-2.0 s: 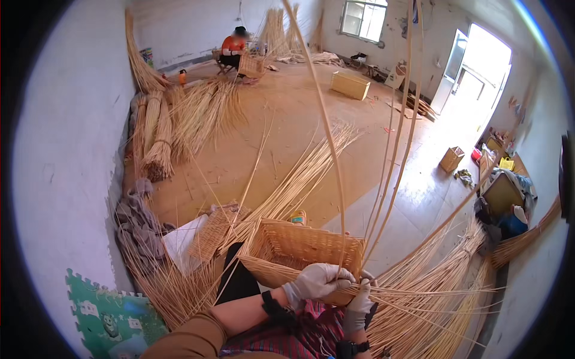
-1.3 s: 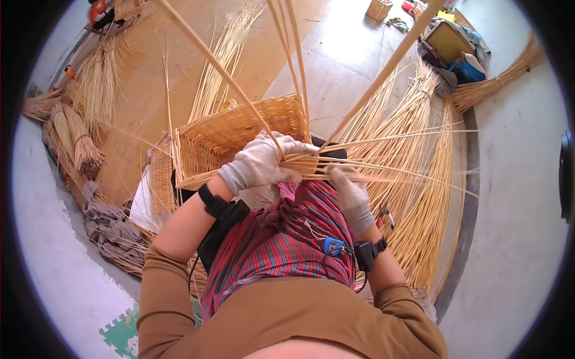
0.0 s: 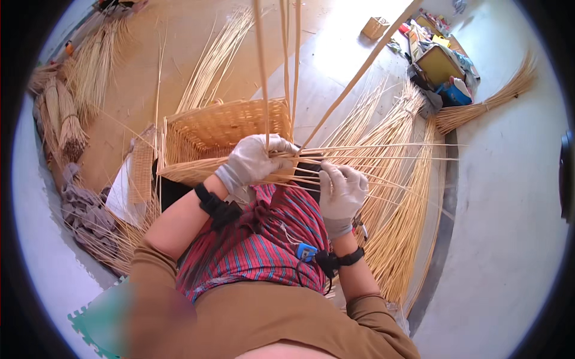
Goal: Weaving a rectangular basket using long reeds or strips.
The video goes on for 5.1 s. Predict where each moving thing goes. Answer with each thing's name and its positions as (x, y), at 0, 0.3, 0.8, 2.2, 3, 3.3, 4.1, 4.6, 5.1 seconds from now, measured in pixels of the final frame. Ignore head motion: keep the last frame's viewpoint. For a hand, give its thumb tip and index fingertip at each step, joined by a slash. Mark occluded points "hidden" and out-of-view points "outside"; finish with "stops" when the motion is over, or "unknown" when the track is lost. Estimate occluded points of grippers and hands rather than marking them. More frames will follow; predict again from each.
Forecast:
left hand: (289, 165)/(293, 152) (287, 166)/(293, 155) (291, 163)/(295, 152) (294, 160)/(292, 152) (287, 159)/(292, 149) (288, 158)/(294, 141) (282, 179)/(301, 145) (283, 170)/(287, 155) (276, 174)/(291, 153)
right hand: (325, 173)/(329, 165) (306, 187)/(309, 177) (300, 178)/(299, 159) (311, 192)/(313, 176) (305, 133)/(299, 105) (285, 141)/(269, 127) (295, 134)/(284, 111) (343, 136)/(350, 137) (336, 140)/(342, 144)

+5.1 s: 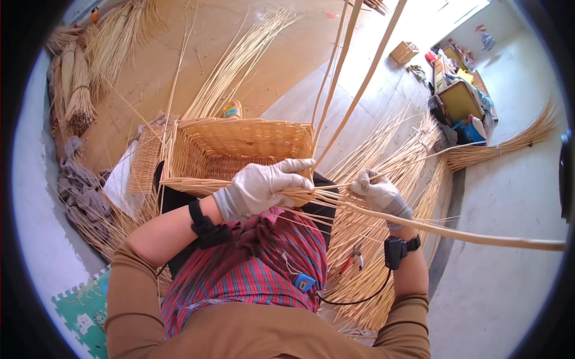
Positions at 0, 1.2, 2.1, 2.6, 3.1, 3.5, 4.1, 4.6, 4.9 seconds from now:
rectangular wicker basket: (239, 157) (238, 160) (238, 161) (241, 165) (252, 164) (257, 164) (252, 164) (249, 164) (235, 167)
left hand: (290, 205)/(310, 188) (293, 207)/(306, 197) (294, 196)/(305, 185) (302, 199)/(302, 191) (292, 202)/(294, 196) (300, 208)/(301, 192) (299, 208)/(299, 191) (304, 210)/(297, 202) (292, 164)/(287, 171)
right hand: (356, 178)/(361, 183) (334, 130)/(338, 116) (346, 191)/(346, 183) (337, 206)/(325, 213) (303, 145)/(307, 151) (296, 141)/(284, 103) (299, 169)/(301, 150) (292, 183)/(305, 192) (289, 186)/(298, 185)

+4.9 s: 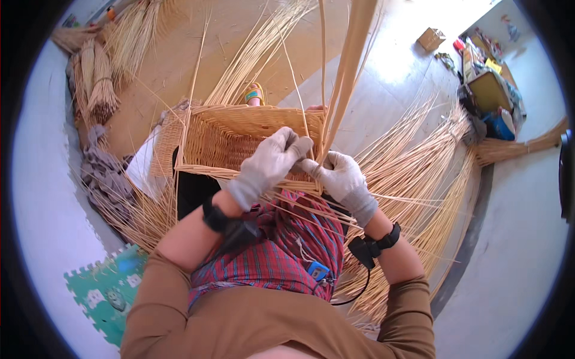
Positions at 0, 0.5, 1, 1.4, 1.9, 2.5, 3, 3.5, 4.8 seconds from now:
left hand: (308, 144)/(303, 152) (316, 156)/(313, 143) (324, 155)/(330, 142) (324, 157)/(327, 142) (323, 158)/(327, 147) (320, 160)/(325, 150) (323, 165)/(327, 155) (321, 161)/(327, 151) (320, 156)/(325, 148)
right hand: (306, 167)/(317, 167) (340, 85)/(343, 64) (328, 105)/(335, 95) (342, 145)/(330, 130) (341, 145)/(325, 130) (322, 117)/(323, 117) (326, 123)/(324, 125) (352, 116)/(362, 104) (359, 113)/(353, 107)

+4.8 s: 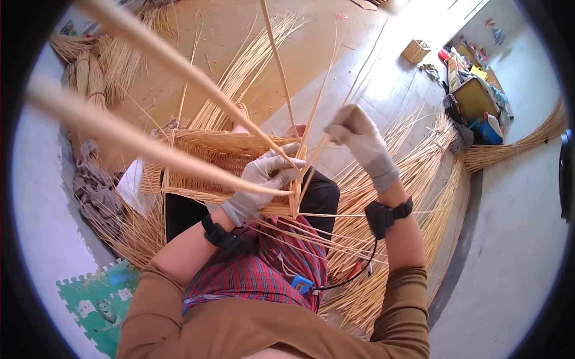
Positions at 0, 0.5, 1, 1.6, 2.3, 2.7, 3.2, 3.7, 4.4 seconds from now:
rectangular wicker basket: (232, 171) (230, 172) (234, 172) (233, 167) (240, 163) (243, 161) (237, 158) (233, 164) (235, 165)
left hand: (297, 173)/(303, 165) (298, 174)/(293, 151) (298, 174)/(303, 154) (296, 164)/(300, 150) (297, 175)/(303, 153) (295, 182)/(303, 152) (289, 172)/(300, 139) (293, 158)/(305, 140) (296, 180)/(301, 131)
right hand: (335, 130)/(330, 125) (305, 108)/(311, 95) (294, 126)/(310, 126) (304, 135)/(316, 130) (282, 199)/(300, 201) (279, 211)/(300, 197) (280, 172)/(287, 157) (251, 168)/(250, 187) (293, 154)/(320, 147)

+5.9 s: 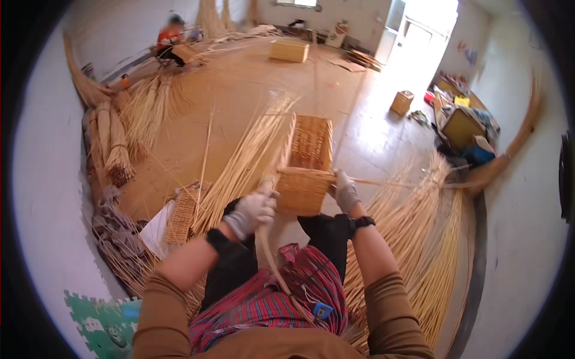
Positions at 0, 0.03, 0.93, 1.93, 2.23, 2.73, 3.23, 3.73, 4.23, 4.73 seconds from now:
rectangular wicker basket: (305, 164) (304, 165) (293, 189) (284, 186) (284, 187) (288, 182) stops
left hand: (266, 190)/(278, 199) (260, 186)/(269, 197) (293, 194)/(292, 161) (279, 212)/(289, 202) (286, 221)/(300, 204) (282, 241)/(305, 221) (295, 228)/(302, 220) (305, 225)/(302, 217) stops
right hand: (336, 174)/(334, 174) (334, 170)/(330, 174) (327, 182)/(321, 189) (309, 197)/(307, 204) (312, 202)/(306, 208) (316, 241)/(312, 241) (331, 228)/(324, 236) (338, 233)/(326, 231) (317, 234)/(315, 224) (314, 218)/(318, 217)

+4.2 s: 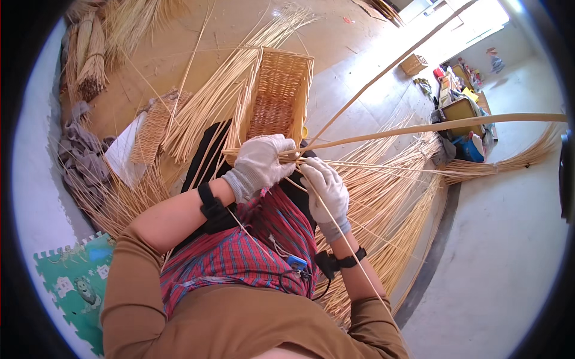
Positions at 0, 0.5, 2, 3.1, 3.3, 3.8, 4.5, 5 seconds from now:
rectangular wicker basket: (274, 108) (274, 107) (279, 123) stops
left hand: (296, 165)/(291, 153) (296, 166)/(293, 156) (317, 154)/(317, 154) (146, 163)/(154, 163) (158, 180)/(164, 175) (291, 164)/(287, 172) (287, 178)/(281, 184) (278, 173)/(280, 175)
right hand: (306, 179)/(307, 168) (302, 155)/(305, 155) (289, 188)/(296, 180) (285, 183)/(293, 182) (286, 184)/(293, 182) (282, 187)/(288, 183) (274, 190)/(289, 187) (288, 173)/(298, 180)

